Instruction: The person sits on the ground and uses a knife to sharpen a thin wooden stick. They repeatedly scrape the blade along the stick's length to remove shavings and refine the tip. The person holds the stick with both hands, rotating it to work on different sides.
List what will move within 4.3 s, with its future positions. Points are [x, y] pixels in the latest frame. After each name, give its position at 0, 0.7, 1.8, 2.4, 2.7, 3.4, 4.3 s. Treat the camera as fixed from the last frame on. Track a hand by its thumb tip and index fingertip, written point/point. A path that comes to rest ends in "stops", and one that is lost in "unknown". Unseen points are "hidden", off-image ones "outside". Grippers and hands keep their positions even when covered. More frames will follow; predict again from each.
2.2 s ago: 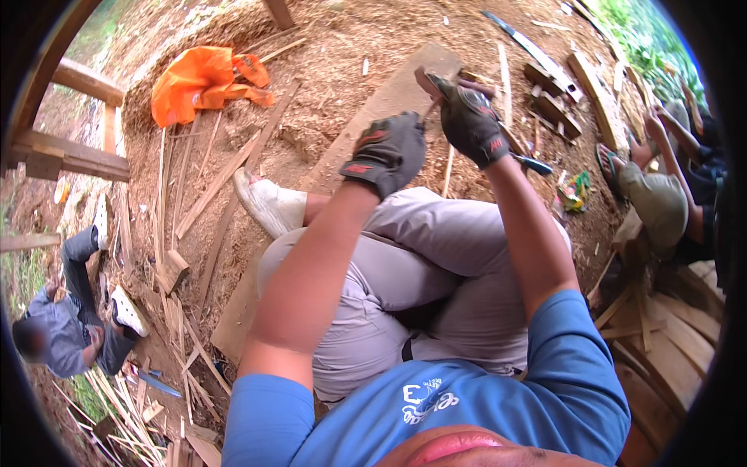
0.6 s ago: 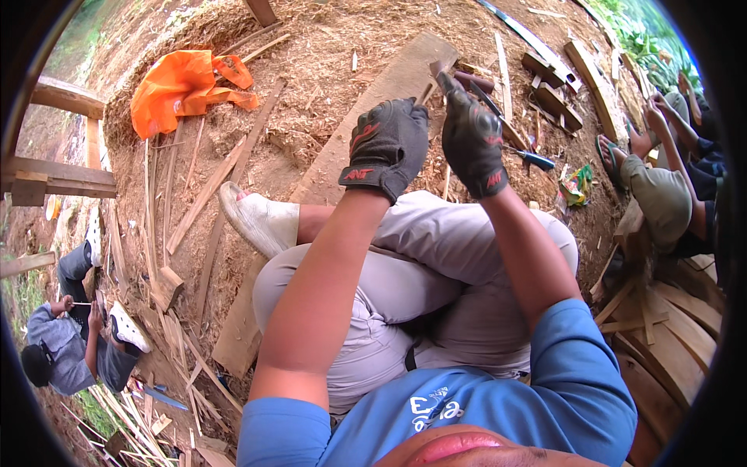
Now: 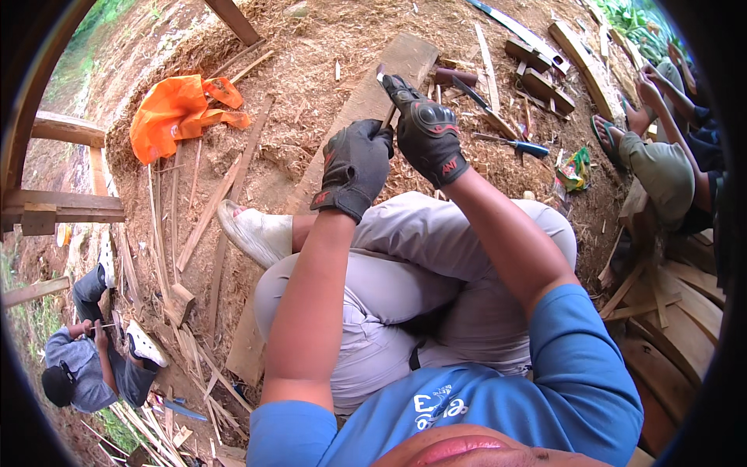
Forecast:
thin wooden stick: [386, 121] hidden [414, 129] [408, 130] [407, 127] [393, 126] [392, 131]
flat metal blade: [391, 84] [379, 111] [525, 47] [492, 53] [422, 82] [412, 81] [416, 81]
left hand: [384, 133]/[380, 137] [381, 139]/[376, 141] [408, 137]/[418, 139] [408, 132]/[411, 138] [406, 134]/[412, 141] [407, 132]/[400, 136] [401, 133]/[397, 143]
right hand: [405, 117]/[385, 85] [408, 125]/[379, 99] [531, 62]/[526, 42] [503, 72]/[489, 44] [442, 116]/[423, 83] [431, 112]/[411, 75] [411, 124]/[407, 81]

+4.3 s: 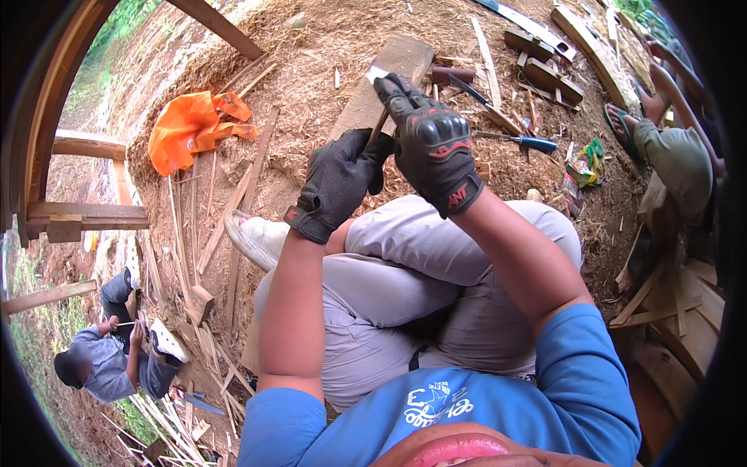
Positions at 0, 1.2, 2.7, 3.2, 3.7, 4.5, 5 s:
thin wooden stick: [373, 138] [323, 233] [281, 120] [276, 135] [281, 137] [289, 136] [300, 141]
flat metal blade: [388, 86] [337, 155] [365, 142] [428, 76] [410, 91] [387, 121] [338, 151]
left hand: [380, 139]/[381, 149] [339, 128]/[359, 126] [209, 112]/[218, 94] [203, 123]/[211, 108] [233, 102]/[237, 98] [266, 106]/[261, 121] [288, 106]/[280, 112]
right hand: [389, 130]/[378, 88] [368, 187]/[346, 147] [382, 145]/[368, 132] [447, 74]/[431, 64] [432, 89]/[417, 80] [396, 120]/[388, 110] [346, 155]/[332, 140]

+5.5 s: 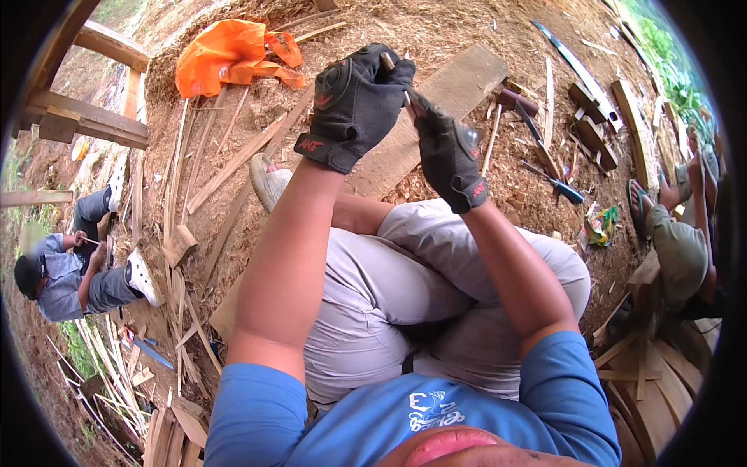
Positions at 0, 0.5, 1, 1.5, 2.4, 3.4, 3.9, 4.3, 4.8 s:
thin wooden stick: [405, 99] [407, 103] [395, 100] [401, 100] [400, 101] [393, 97] [391, 95] stops
flat metal blade: [418, 110] [424, 116] [415, 113] [423, 124] [422, 123] [412, 115] [417, 121] [405, 110] [401, 104]
left hand: [408, 71]/[398, 75] [411, 71]/[395, 82] [399, 75]/[396, 84] [408, 71]/[407, 83] [396, 78]/[398, 82] [399, 70]/[395, 80] [395, 69]/[399, 78] stops
right hand: [423, 117]/[412, 108] [428, 126]/[420, 112] [415, 126]/[408, 107] [425, 132]/[418, 123] [419, 127]/[412, 116] [417, 124]/[407, 115] [415, 125]/[407, 116] [414, 125]/[404, 116] [411, 123]/[400, 111]

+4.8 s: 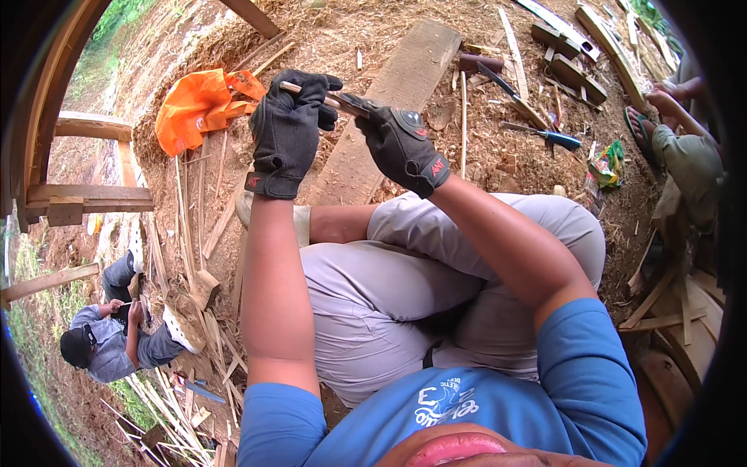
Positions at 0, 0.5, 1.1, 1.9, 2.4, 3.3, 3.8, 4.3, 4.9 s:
thin wooden stick: [328, 102] [337, 100] [346, 113] [326, 95] [267, 95] [253, 96] [247, 88] [349, 56] [439, 101]
flat metal blade: [353, 106] [378, 113] [383, 109] outside [633, 29] [633, 32] [628, 33] [493, 48] [528, 43]
left hand: [321, 80]/[326, 90] [326, 82]/[333, 82] [329, 82]/[342, 78] [321, 81]/[327, 81] [225, 97]/[240, 93] [207, 107]/[224, 100] [199, 111]/[215, 99] [257, 80]/[281, 64] [309, 129]/[422, 104]
right hand: [367, 122]/[354, 113] [378, 118]/[370, 111] [384, 116]/[377, 108] [503, 35]/[501, 18] [627, 64]/[629, 34] [618, 58]/[620, 40] [612, 54]/[613, 41] [510, 49]/[491, 36] [531, 57]/[519, 42]

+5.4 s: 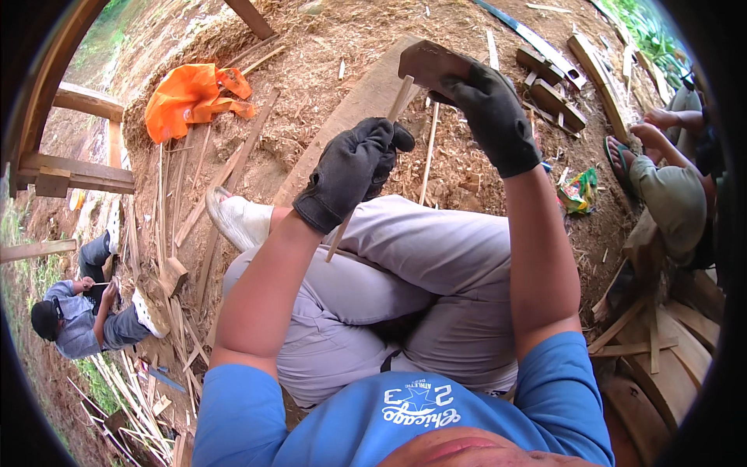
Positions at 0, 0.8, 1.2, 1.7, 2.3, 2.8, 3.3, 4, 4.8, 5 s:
thin wooden stick: [369, 166] [364, 105] [353, 102] [392, 118] [346, 139] [384, 119] [375, 110] [374, 103] [381, 114] [367, 101]
flat metal blade: [435, 68] [427, 66] [386, 81] [426, 58] [398, 78] [400, 80] [421, 73] [423, 79] [405, 91] [416, 86]
left hand: [389, 128]/[407, 146] [360, 112]/[363, 121] [354, 107]/[351, 117] [390, 119]/[403, 125] [364, 103]/[379, 105] [384, 125]/[389, 119] [376, 115]/[385, 120] [365, 108]/[380, 114] [374, 119]/[382, 128] [365, 108]/[374, 112]
right hand: [439, 82]/[425, 62] [433, 84]/[432, 83] [393, 117]/[377, 85] [432, 79]/[429, 69] [413, 99]/[400, 75] [413, 103]/[402, 77] [430, 86]/[427, 83] [432, 88]/[429, 84] [417, 110]/[404, 91] [426, 99]/[419, 83]

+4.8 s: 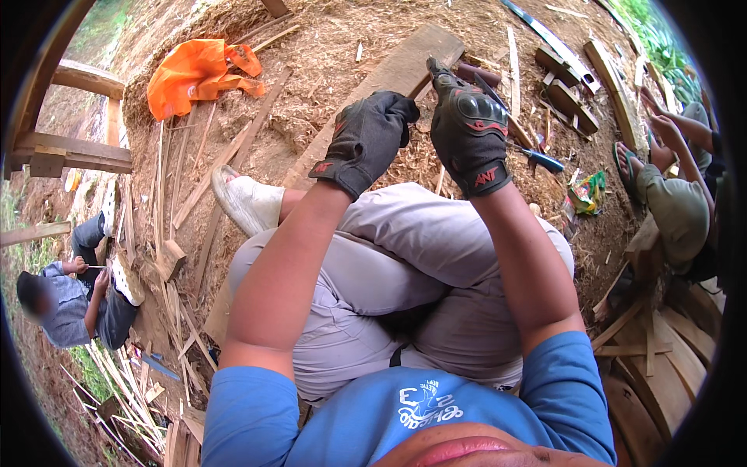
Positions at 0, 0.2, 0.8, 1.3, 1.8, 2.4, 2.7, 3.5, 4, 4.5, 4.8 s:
thin wooden stick: [411, 98] [397, 83] [412, 96] [415, 100] [367, 123] [413, 102] [405, 86] [421, 103] [394, 88] [419, 106] [386, 86]
flat metal blade: [438, 77] [451, 73] [445, 74] [445, 66] [440, 73] [441, 73] [456, 72] [441, 81] [436, 86] [444, 80] [414, 101]
left hand: [404, 102]/[410, 112] [395, 89]/[403, 95] [419, 101]/[422, 114] [419, 104]/[422, 119] [389, 91]/[399, 103] [404, 109]/[414, 114] [396, 96]/[411, 100] [422, 108]/[422, 118] [402, 93]/[402, 100] [423, 111]/[417, 113] [399, 93]/[393, 104]
right hand: [449, 97]/[436, 77] [462, 88]/[454, 71] [455, 99]/[444, 66] [449, 89]/[450, 69] [446, 94]/[440, 66] [432, 101]/[437, 65] [465, 82]/[459, 63] [451, 83]/[443, 68] [450, 89]/[444, 71] [450, 77]/[442, 63] [430, 97]/[418, 83]

